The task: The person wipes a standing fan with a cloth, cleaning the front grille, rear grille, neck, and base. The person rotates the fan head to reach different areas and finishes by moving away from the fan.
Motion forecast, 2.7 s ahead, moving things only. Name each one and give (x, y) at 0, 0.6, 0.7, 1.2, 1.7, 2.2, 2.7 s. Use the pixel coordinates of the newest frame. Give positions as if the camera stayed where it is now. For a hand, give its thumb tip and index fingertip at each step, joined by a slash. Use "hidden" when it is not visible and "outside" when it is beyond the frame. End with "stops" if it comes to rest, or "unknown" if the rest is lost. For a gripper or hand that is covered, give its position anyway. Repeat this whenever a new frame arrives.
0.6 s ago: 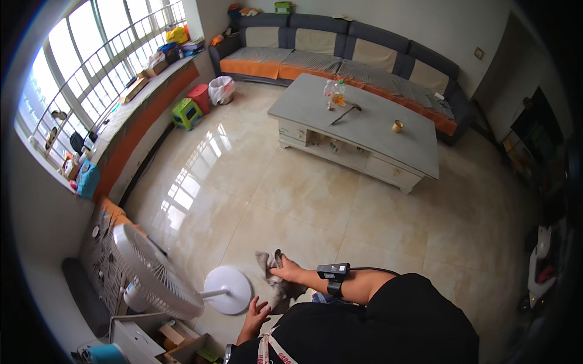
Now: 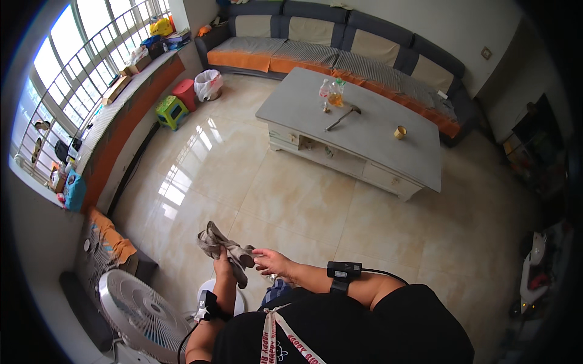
grey-beige cleaning cloth: (225, 250) (235, 189) (230, 176) (210, 161) (200, 155) (133, 180) (107, 239)
left hand: (223, 245)/(229, 244) (239, 214)/(237, 208) (228, 201)/(229, 195) (191, 195)/(191, 196) (161, 200)/(163, 201) (125, 195)/(131, 204) (107, 240)/(109, 246)
right hand: (251, 258)/(250, 250) (232, 195)/(232, 200) (227, 182)/(228, 185) (206, 160)/(206, 162) (200, 159)/(199, 159) (134, 179)/(133, 182) (107, 218)/(103, 223)

